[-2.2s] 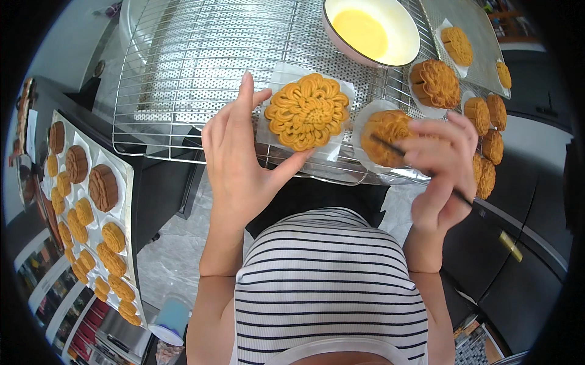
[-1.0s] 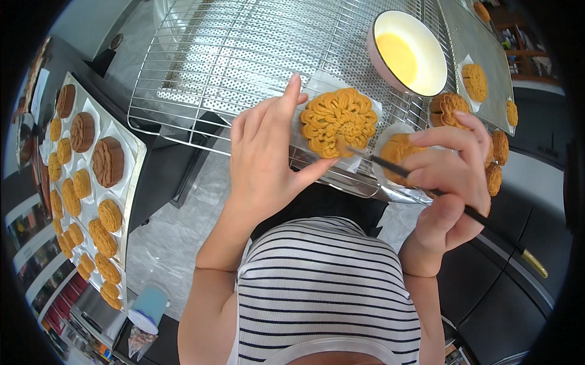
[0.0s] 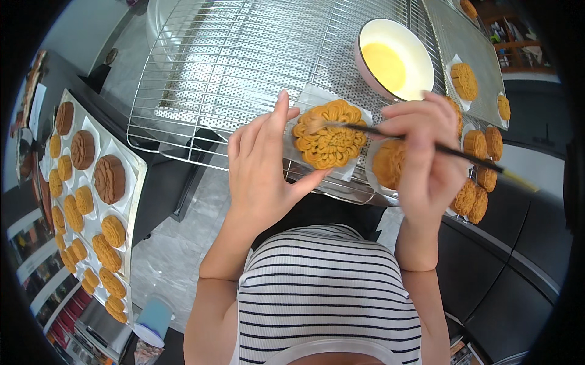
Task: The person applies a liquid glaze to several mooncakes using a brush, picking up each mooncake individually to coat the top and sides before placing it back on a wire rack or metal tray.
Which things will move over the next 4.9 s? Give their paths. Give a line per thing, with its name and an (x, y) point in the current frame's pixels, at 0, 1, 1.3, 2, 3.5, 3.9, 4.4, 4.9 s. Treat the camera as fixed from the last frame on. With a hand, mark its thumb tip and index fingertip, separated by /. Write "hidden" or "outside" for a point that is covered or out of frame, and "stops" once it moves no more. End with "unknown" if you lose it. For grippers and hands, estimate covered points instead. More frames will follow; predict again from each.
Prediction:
black-handled glazing brush: (425, 144) (437, 202) (447, 184) (458, 178) (424, 217) (424, 223) (442, 135) (439, 122)
right hand: (416, 127)/(394, 129) (420, 179)/(405, 173) (433, 168)/(419, 163) (443, 174)/(419, 167) (422, 196)/(397, 189) (419, 206)/(396, 195) (412, 115)/(398, 119) (452, 111)/(424, 116)

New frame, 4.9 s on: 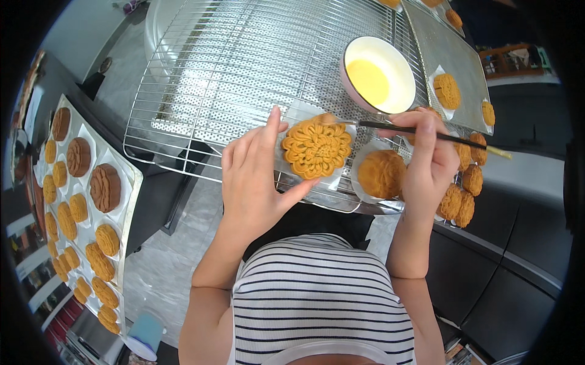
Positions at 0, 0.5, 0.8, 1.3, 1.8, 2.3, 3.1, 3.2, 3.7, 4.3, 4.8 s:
black-handled glazing brush: (419, 131) (435, 195) (398, 233) (424, 191) (464, 165) (485, 224) (469, 259) (470, 253) (477, 249) (491, 230) (454, 86)
large flower-patterned mooncake on square paper: (316, 147) (320, 145) (316, 147) (319, 147) (326, 149) (319, 139) (429, 23) stops
small round flower mooncake on round paper: hidden hidden hidden hidden hidden outside outside outside outside (433, 1) (301, 114)
left hand: (312, 181)/(274, 108) (306, 178)/(272, 105) (303, 177)/(269, 106) (309, 176)/(273, 104) (316, 175)/(302, 94) (306, 166)/(274, 59) (416, 33)/outside (414, 32)/outside (380, 9)/outside (423, 1)/outside (287, 132)/(293, 53)
right hand: (431, 119)/(404, 126) (420, 187)/(402, 183) (378, 216)/(369, 209) (366, 170)/(368, 168) (481, 165)/(450, 154) (498, 235)/(491, 230) (476, 271)/(473, 262) (478, 266)/(475, 257) (485, 260)/(482, 251) (504, 238)/(496, 234) (442, 82)/(430, 81)

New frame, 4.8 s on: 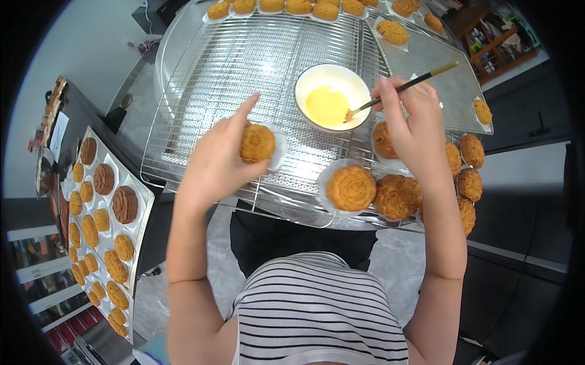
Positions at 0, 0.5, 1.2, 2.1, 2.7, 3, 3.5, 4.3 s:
black-handled glazing brush: (402, 88) (431, 100) (349, 156) (345, 207) (359, 200) (361, 201) (319, 206) (363, 161)
small round flower mooncake on round paper: (256, 144) (264, 154) (276, 176) (279, 176) (279, 176) (281, 175) (277, 176) (282, 175)
left hand: (263, 161)/(257, 95) (283, 177)/(254, 143) (290, 201)/(269, 160) stops
right hand: (383, 87)/(380, 90) (431, 84)/(414, 101) (341, 153)/(329, 153) (325, 206)/(323, 203) (343, 196)/(341, 194) (338, 204)/(338, 204) (311, 193)/(315, 193) (353, 151)/(345, 150)

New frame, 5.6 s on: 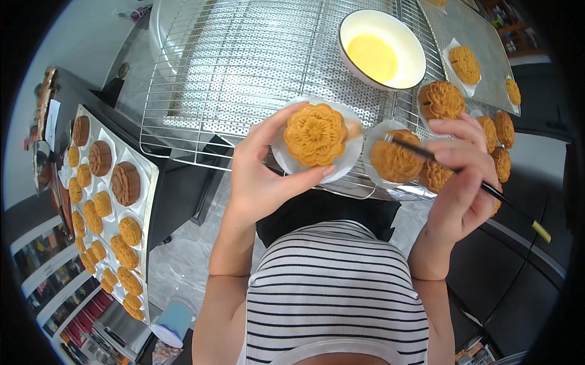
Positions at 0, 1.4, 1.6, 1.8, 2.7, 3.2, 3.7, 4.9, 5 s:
black-handled glazing brush: (452, 167) (484, 91) (494, 107) (466, 144) (448, 167) (445, 152) (439, 114) (416, 216) (425, 186)
small round flower mooncake on round paper: (315, 135) (332, 132) (337, 129) (333, 130) (335, 128) (331, 135) (322, 141) stops
left hand: (324, 170)/(301, 106) (332, 165)/(325, 108) (338, 162)/(324, 107) (339, 161)/(325, 108) (333, 160)/(323, 109) (328, 168)/(326, 108) (310, 169)/(310, 117) (315, 165)/(304, 117) (317, 165)/(305, 116)
right hand: (461, 173)/(426, 165) (467, 75)/(454, 76) (508, 99)/(482, 94) (506, 139)/(470, 126) (452, 164)/(425, 156) (447, 135)/(417, 137) (432, 99)/(409, 106) (397, 200)/(383, 188) (411, 175)/(395, 167)

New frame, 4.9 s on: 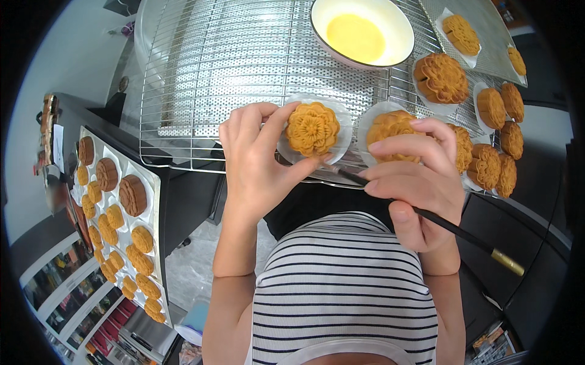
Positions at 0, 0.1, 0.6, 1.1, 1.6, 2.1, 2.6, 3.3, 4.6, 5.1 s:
black-handled glazing brush: (420, 211) (430, 175) (424, 120) (494, 137) (531, 199) (526, 219) (530, 213) (538, 184) (460, 119) (448, 125)
small round flower mooncake on round paper: (313, 129) (315, 128) (315, 124) (308, 121) outside outside stops
small goldfish-shaped mooncake on paper: hidden hidden hidden hidden hidden outside outside outside (311, 122) (316, 122)
left hand: (315, 157)/(296, 107) (317, 156)/(296, 106) (322, 152)/(301, 103) (310, 154)/(286, 109) outside (420, 2)/outside outside outside (318, 151)/(293, 106) (320, 152)/(297, 105)
right hand: (397, 193)/(384, 179) (411, 164)/(395, 154) (396, 104)/(382, 110) (498, 128)/(470, 125) (543, 216)/(536, 199) (533, 234)/(528, 218) (538, 229)/(533, 213) (550, 194)/(541, 178) (469, 105)/(438, 107) (438, 115)/(409, 117)

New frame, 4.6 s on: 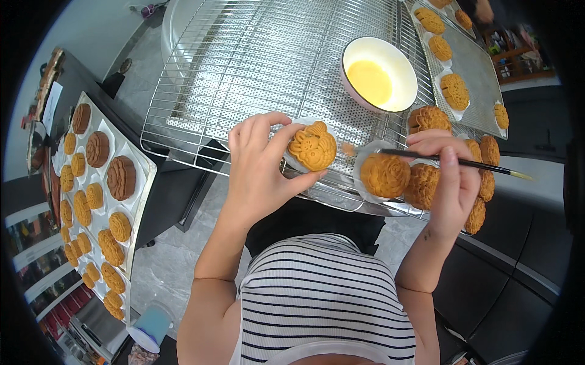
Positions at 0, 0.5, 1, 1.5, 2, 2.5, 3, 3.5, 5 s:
black-handled glazing brush: (439, 159) (429, 162) (398, 165) (428, 149) (419, 170) (413, 207) (422, 182) (420, 180) (426, 155)
right hand: (447, 149)/(423, 148) (423, 154)/(400, 153) (377, 151)/(365, 151) (407, 140)/(392, 137) (400, 161)/(390, 162) (383, 189)/(378, 187) (396, 174)/(387, 172) (396, 162)/(384, 161) (397, 146)/(389, 143)

